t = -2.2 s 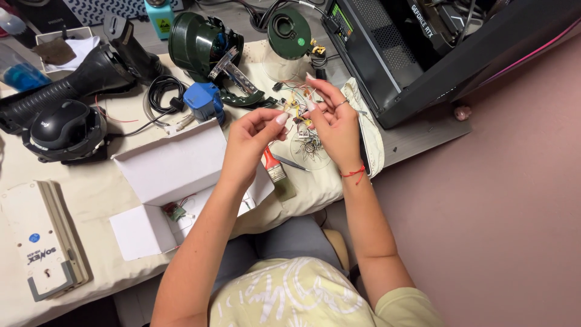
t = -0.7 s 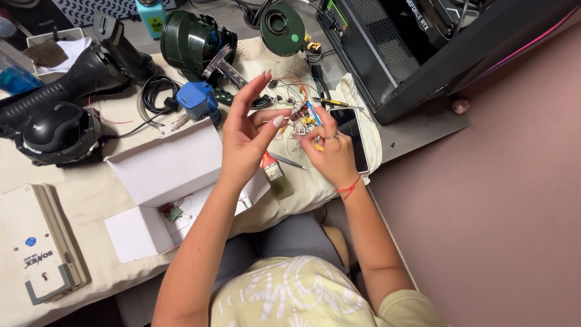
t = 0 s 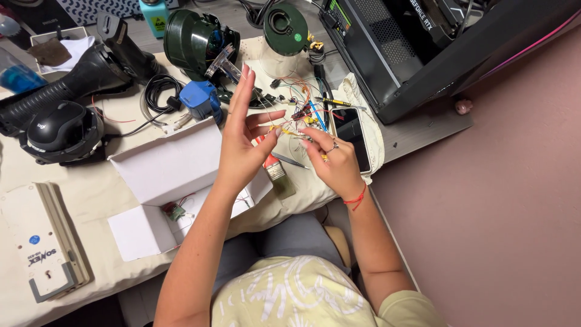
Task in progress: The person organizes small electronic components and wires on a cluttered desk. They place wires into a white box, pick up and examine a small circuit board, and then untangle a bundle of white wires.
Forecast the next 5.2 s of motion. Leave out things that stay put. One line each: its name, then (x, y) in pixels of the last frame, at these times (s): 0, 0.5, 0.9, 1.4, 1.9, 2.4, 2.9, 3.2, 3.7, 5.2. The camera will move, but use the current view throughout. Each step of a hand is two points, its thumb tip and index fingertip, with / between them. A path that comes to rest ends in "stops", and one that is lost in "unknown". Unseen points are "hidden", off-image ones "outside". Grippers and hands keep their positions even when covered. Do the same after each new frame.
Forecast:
thin red and white wire bundle: (285, 132) (293, 139) (291, 137) (311, 124) (312, 152) (305, 155) (294, 151) (290, 152) (287, 156) (264, 138)
strip of yellow tape: (307, 144) (303, 139) (304, 138) (325, 121) (327, 131) (318, 137) (300, 156) (296, 149) (293, 164) (322, 205)
left hand: (278, 130)/(252, 73) (284, 149)/(271, 88) (281, 148)/(273, 89) (277, 144)/(261, 90) (289, 155)/(278, 125) (300, 164)/(300, 145) (288, 153)/(286, 137) (286, 155)/(285, 137) (284, 151)/(280, 137) (259, 141)/(257, 129)
right hand: (304, 144)/(300, 131) (312, 132)/(311, 133) (311, 133)/(311, 134) (322, 123)/(324, 122) (326, 122)/(328, 121) (329, 122)/(333, 119) (313, 140)/(331, 123) (287, 157)/(295, 145) (292, 162)/(297, 140) (344, 247)/(349, 238)

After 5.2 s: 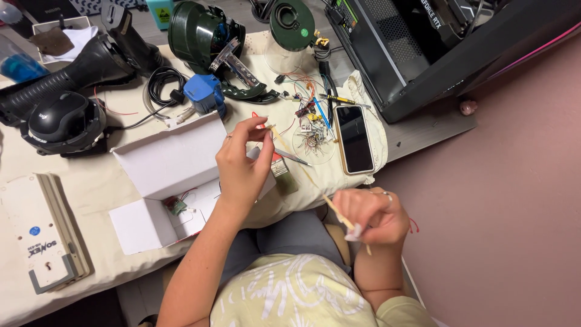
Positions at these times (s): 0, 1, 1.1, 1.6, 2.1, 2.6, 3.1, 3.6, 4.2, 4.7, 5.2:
thin red and white wire bundle: (271, 130) (257, 127) (259, 125) (235, 142) (219, 166) (221, 175) (237, 183) (256, 186) (257, 189) (239, 186) (232, 185)
strip of yellow tape: (328, 200) (320, 56) stops
left hand: (265, 134)/(265, 121) (256, 126)/(244, 109) (257, 128)/(243, 108) (222, 142)/(203, 120) (218, 181)/(222, 167) (215, 183)/(226, 179) (232, 179)/(234, 173) (242, 188)/(248, 189) (244, 199)/(251, 202) (244, 184)/(249, 181) (230, 176)/(236, 170)
right hand: (350, 241)/(355, 233) (310, 87)/(311, 75) (296, 112)/(293, 101) (250, 143)/(246, 138) (225, 160)/(218, 159) (232, 169)/(222, 172) (237, 193)/(235, 198) (265, 189)/(257, 187) (268, 178)/(261, 176) (248, 191)/(237, 192) (239, 205)/(230, 206)

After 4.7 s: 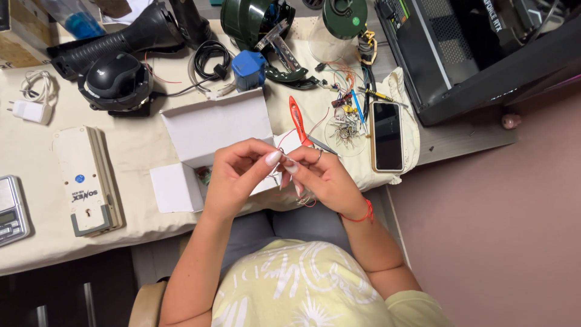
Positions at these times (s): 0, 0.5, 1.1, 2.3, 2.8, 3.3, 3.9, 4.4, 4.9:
thin red and white wire bundle: (282, 159) (274, 157) (296, 163) (300, 171) (290, 169) (283, 169) (274, 166) (258, 163) (257, 160)
left hand: (290, 156)/(294, 155) (276, 148)/(281, 143) (289, 168)/(297, 167) (294, 178)/(299, 180) (283, 179)/(289, 182) (275, 174)/(280, 175) (261, 160)/(270, 161) (237, 151)/(247, 152) (229, 158)/(241, 157)
right hand: (288, 166)/(277, 166) (278, 179)/(268, 178) (304, 168)/(298, 168) (304, 163)/(301, 161) (295, 164)/(292, 163) (293, 165)/(288, 164) (291, 169)/(284, 166) (285, 176)/(279, 166) (302, 159)/(293, 152)

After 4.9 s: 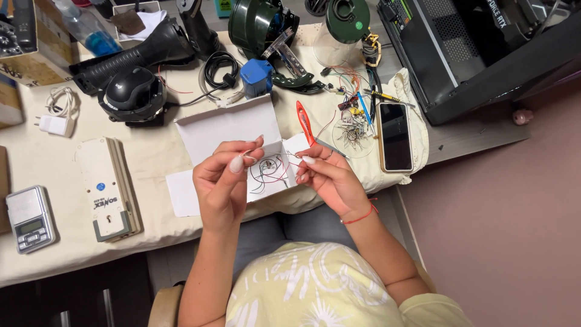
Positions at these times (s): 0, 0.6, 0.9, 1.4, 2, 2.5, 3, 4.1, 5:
thin red and white wire bundle: (266, 163) (253, 166) (244, 157) (234, 159) (224, 157) (222, 157) (231, 163) (241, 155) (230, 147)
left hand: (239, 162)/(251, 161) (217, 155)/(229, 155) (193, 157)/(204, 155) (186, 160)/(197, 160) (194, 155)/(207, 154) (178, 152)/(191, 139) (192, 155)/(204, 155) (201, 158)/(214, 158) (188, 138)/(199, 134)
right hand: (309, 162)/(300, 155) (307, 177)/(306, 171) (314, 167)/(313, 160) (311, 163)/(310, 159) (264, 193)/(261, 147) (266, 175)/(262, 161) (272, 161)/(262, 153) (287, 144)/(281, 134) (282, 149)/(274, 136)

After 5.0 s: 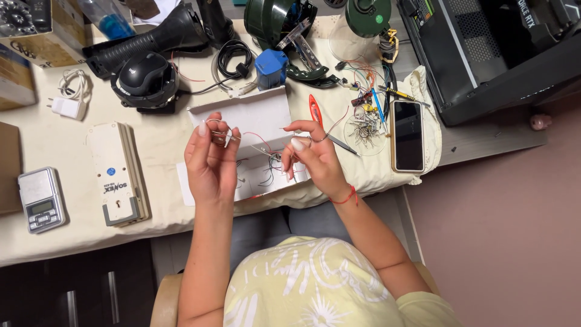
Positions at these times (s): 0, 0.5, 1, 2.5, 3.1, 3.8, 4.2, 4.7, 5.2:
thin red and white wire bundle: (243, 139) (236, 145) (241, 147) (254, 143) (254, 143) (255, 143) (256, 143) (267, 139) (269, 136)
left hand: (203, 128)/(213, 124) (205, 132)/(217, 132) (212, 134)/(223, 133) (226, 140)/(238, 144) (220, 138)/(233, 142) (225, 137)/(237, 141) (232, 137)/(242, 141) (245, 143)/(255, 145) (247, 138)/(258, 139)
right hand: (296, 143)/(288, 130) (269, 168)/(269, 148) (262, 170)/(258, 161) (288, 150)/(284, 128) (303, 143)/(289, 140) (285, 152)/(286, 145) (276, 159)/(278, 151) (286, 144)/(286, 139) (282, 149)/(283, 149)

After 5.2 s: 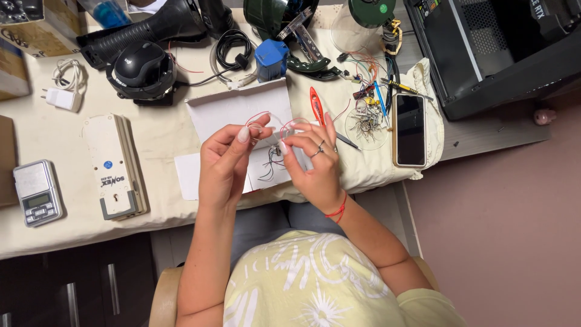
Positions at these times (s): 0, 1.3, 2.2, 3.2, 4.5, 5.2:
thin red and white wire bundle: (270, 130) (285, 138) (286, 150) (272, 133) (288, 138) (291, 150)
left hand: (247, 132)/(259, 133) (285, 142)/(287, 133) (274, 144)/(282, 147) (262, 127)/(269, 123) (287, 150)/(291, 144) (287, 149)/(294, 154)
right hand: (283, 143)/(284, 144) (295, 137)/(293, 136) (310, 129)/(313, 125) (278, 155)/(270, 154) (290, 140)/(296, 135) (296, 135)/(316, 112)

